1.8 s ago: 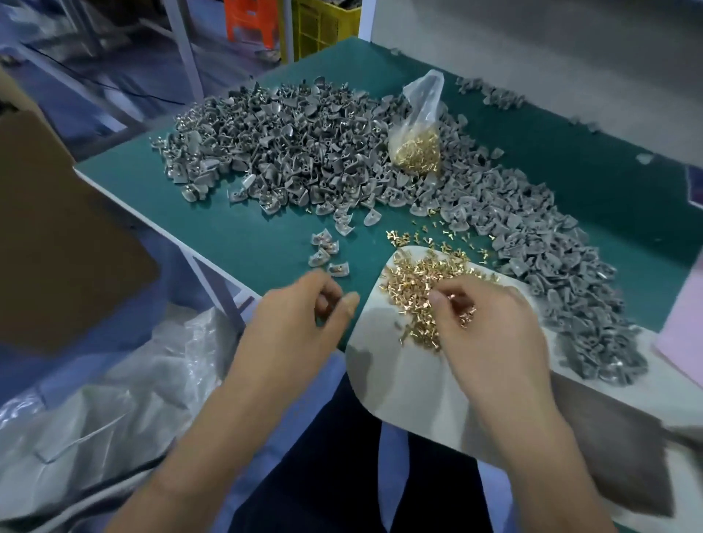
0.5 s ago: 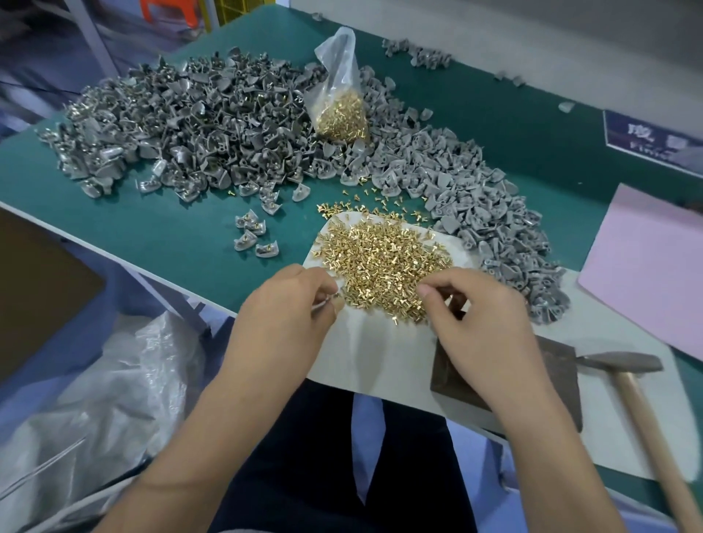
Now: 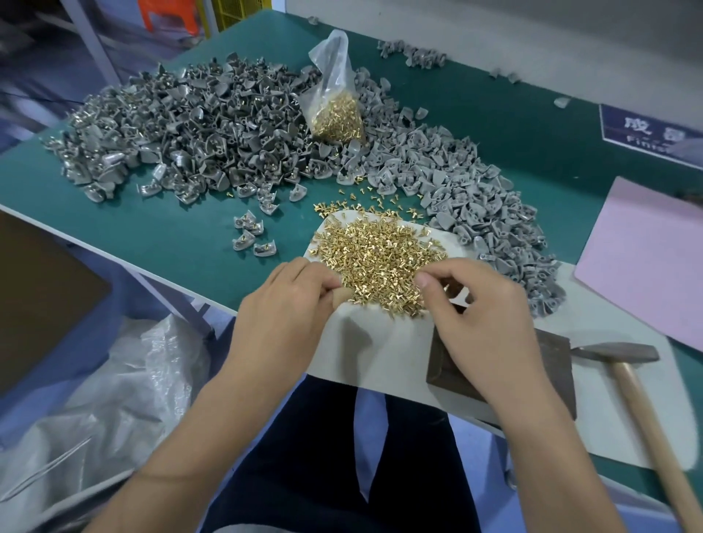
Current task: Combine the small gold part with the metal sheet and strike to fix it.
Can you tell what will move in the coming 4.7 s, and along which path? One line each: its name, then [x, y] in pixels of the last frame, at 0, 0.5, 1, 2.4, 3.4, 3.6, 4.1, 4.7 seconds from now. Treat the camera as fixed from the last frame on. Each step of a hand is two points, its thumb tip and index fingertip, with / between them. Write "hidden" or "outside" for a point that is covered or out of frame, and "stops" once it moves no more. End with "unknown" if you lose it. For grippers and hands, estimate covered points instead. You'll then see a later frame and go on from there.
wooden-handled hammer: [641, 415] [641, 415] [641, 415] [641, 415] [641, 415] [671, 430] outside outside
small gray metal piece: hidden hidden [515, 303] [505, 337] [513, 347] [526, 355] stops
small gold rivet: hidden [516, 322] [585, 343] [514, 338] [519, 348] [534, 356] stops
left hand: [350, 286]/[340, 292] [521, 317]/[513, 333] [527, 302]/[523, 287] [510, 353]/[508, 341] [512, 341]/[506, 336] [521, 349]/[517, 346] [527, 355]/[522, 349] [526, 348]/[524, 338]
right hand: [423, 281]/[415, 281] [520, 334]/[523, 324] [591, 340]/[596, 341] [519, 347]/[521, 356] [643, 353]/[651, 363] [620, 393]/[651, 389] [660, 387]/[626, 380] [612, 390]/[608, 347]

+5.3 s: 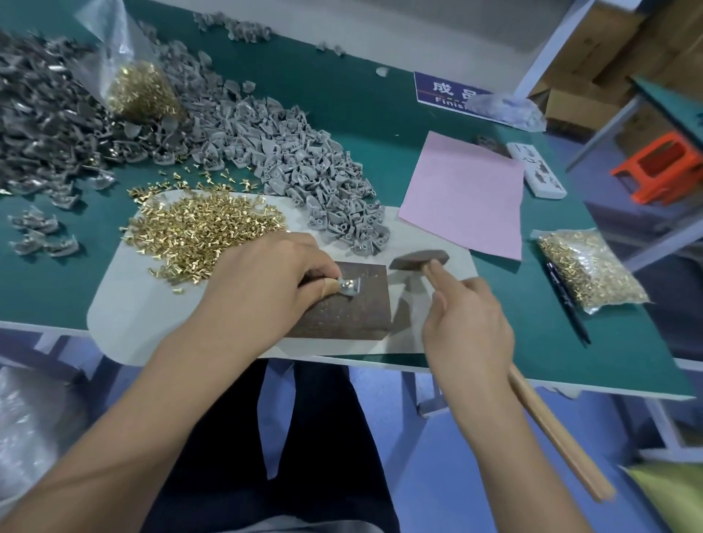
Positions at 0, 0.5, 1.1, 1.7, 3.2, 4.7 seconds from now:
wooden-handled hammer: [483, 339] [435, 305] stops
small gray metal piece: [348, 287] [287, 265] [73, 270] [80, 268] stops
small gold rivet: [351, 286] [286, 263] hidden hidden hidden hidden
left hand: [343, 276]/[340, 271] [274, 263]/[277, 264] [55, 275]/[54, 266] [171, 281]/[173, 269] [363, 217]/[360, 203] [395, 259]/[408, 241]
right hand: [443, 300]/[430, 258] [299, 263]/[283, 252] [71, 255]/[69, 251] [228, 250]/[217, 257] [423, 224]/[425, 254] [444, 217]/[425, 238]

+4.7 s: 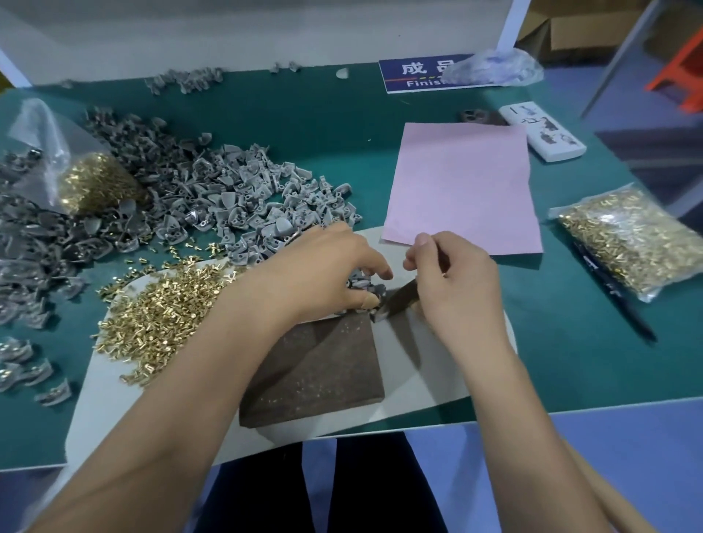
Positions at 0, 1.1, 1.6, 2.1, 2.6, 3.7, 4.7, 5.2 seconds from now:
wooden-handled hammer: [567, 448] [567, 448] [567, 448] [567, 448] [567, 448] [497, 391] [415, 401] [416, 412]
small gray metal piece: [372, 289] [301, 313] [294, 372] [288, 367] [280, 371] [330, 363] [319, 357] [319, 356]
small gold rivet: hidden hidden [306, 360] [287, 366] hidden [329, 362] [321, 357] [320, 356]
left hand: [383, 297]/[395, 269] [312, 319]/[318, 298] [285, 373]/[285, 361] [280, 376]/[280, 359] [276, 384]/[279, 372] [318, 365]/[313, 360] [309, 362]/[304, 355] [307, 358]/[302, 348]
right hand: [427, 235]/[412, 263] [392, 260]/[374, 267] [316, 355]/[305, 348] [296, 366]/[294, 372] [282, 376]/[269, 386] [441, 338]/[456, 328] [389, 355]/[380, 319] [392, 350]/[384, 321]

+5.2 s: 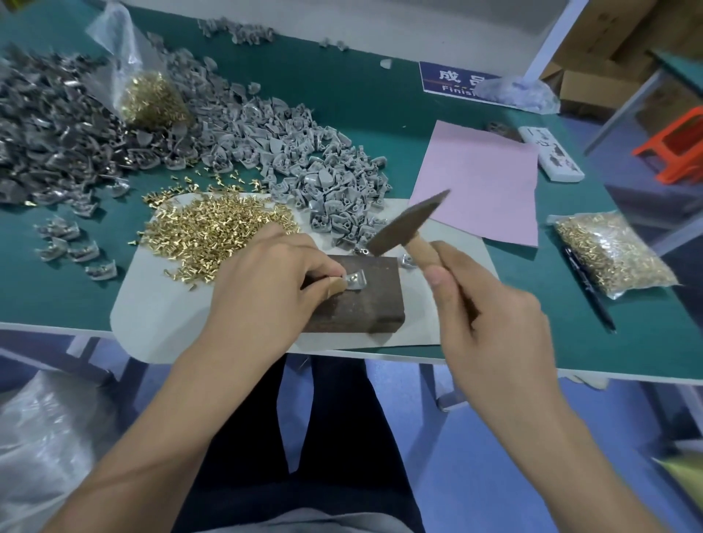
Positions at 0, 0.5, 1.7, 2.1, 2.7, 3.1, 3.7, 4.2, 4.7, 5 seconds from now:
wooden-handled hammer: [461, 297] [521, 328] [510, 334] stops
small gray metal piece: [355, 280] [353, 280] [97, 270] [107, 266] stops
small gray metal piece: [408, 262] [408, 262] hidden hidden hidden hidden [416, 258] [392, 257] [359, 254] [349, 284]
small gold rivet: hidden hidden hidden hidden hidden hidden hidden hidden [425, 254] [380, 259]
left hand: [346, 278]/[342, 270] [346, 280]/[340, 273] [85, 271]/[90, 266] [77, 230]/[66, 220] [79, 244]/[87, 240] [285, 222]/[292, 223] [416, 253]/[415, 237] [423, 261]/[419, 251] [359, 252]/[361, 252] [346, 270]/[339, 282]
right hand: [435, 267]/[425, 251] [486, 287]/[479, 251] [99, 258]/[91, 259] [112, 219]/[107, 221] [113, 209]/[139, 211] [353, 151]/[370, 203] [441, 254]/[435, 259] [455, 252]/[449, 260] [434, 259]/[427, 248] [383, 262]/[384, 261]

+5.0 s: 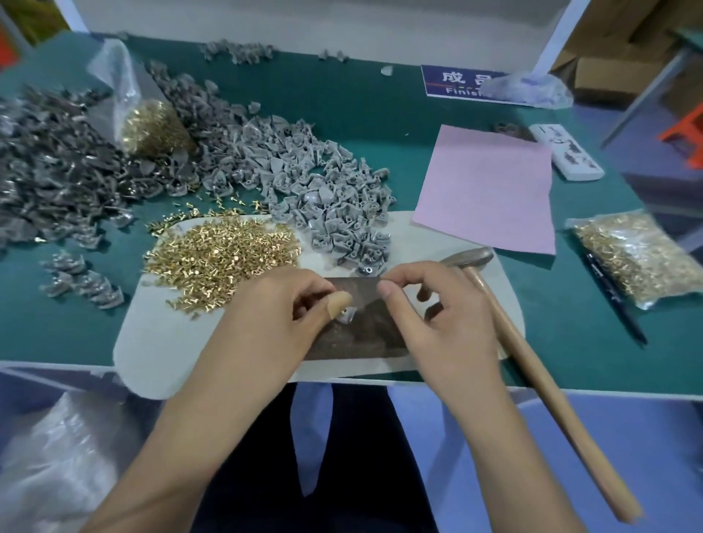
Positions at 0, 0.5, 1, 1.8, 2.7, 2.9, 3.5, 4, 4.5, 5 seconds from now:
wooden-handled hammer: [527, 363] [527, 363] [527, 363] [527, 363] [534, 356] [487, 327] [475, 339] [463, 335] [520, 331] [429, 287]
small gray metal piece: [346, 314] [332, 311] [328, 311] [329, 313] [367, 310] [358, 301] [349, 302] [345, 304] [348, 303] [350, 297]
small gold rivet: [380, 282] [337, 307] [332, 308] [334, 307] [366, 307] [360, 297] hidden hidden [351, 300] [354, 294]
left hand: [345, 296]/[339, 308] [332, 317]/[334, 308] [327, 320]/[329, 317] [329, 314]/[329, 313] [355, 311]/[350, 311] [347, 307]/[345, 303] [339, 301]/[337, 294] stops
right hand: [385, 285]/[385, 284] [345, 309]/[338, 311] [337, 305]/[337, 322] [347, 298]/[341, 306] [488, 278]/[481, 289] [456, 270]/[443, 296] [404, 296]/[394, 271] [398, 289]/[389, 262] [461, 280]/[454, 235] [414, 268]/[402, 251]

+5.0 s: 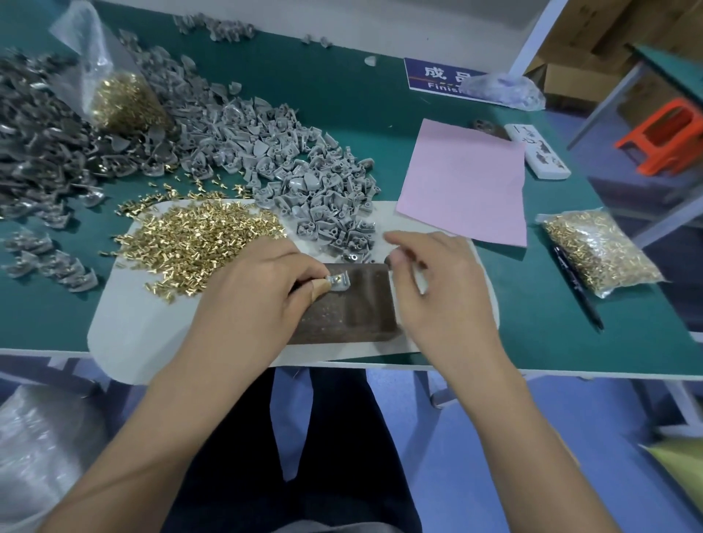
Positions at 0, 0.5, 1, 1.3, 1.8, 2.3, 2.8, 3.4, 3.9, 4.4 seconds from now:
small gray metal piece: [338, 281] [136, 289] [64, 286] [81, 276] [81, 277] [27, 261] stops
pile of gold rivets: [196, 244] [196, 244] [196, 244] [196, 244] [196, 244] [198, 235] [205, 239] [200, 233] [233, 234] [219, 248]
left hand: [325, 283]/[322, 277] [133, 297]/[133, 292] [83, 303]/[59, 274] [67, 282]/[69, 265] [93, 284]/[87, 270] [122, 251]/[99, 216] [163, 273]/[146, 232] [131, 241]/[134, 211] [182, 221]/[172, 184] [180, 232]/[188, 217]
right hand: [400, 254]/[387, 237] [153, 283]/[142, 283] [100, 277]/[87, 274] [115, 256]/[110, 250] [125, 252]/[117, 244] [140, 235]/[131, 229] [152, 227]/[142, 218] [163, 221]/[146, 207] [166, 218]/[151, 209] [182, 183]/[164, 181]

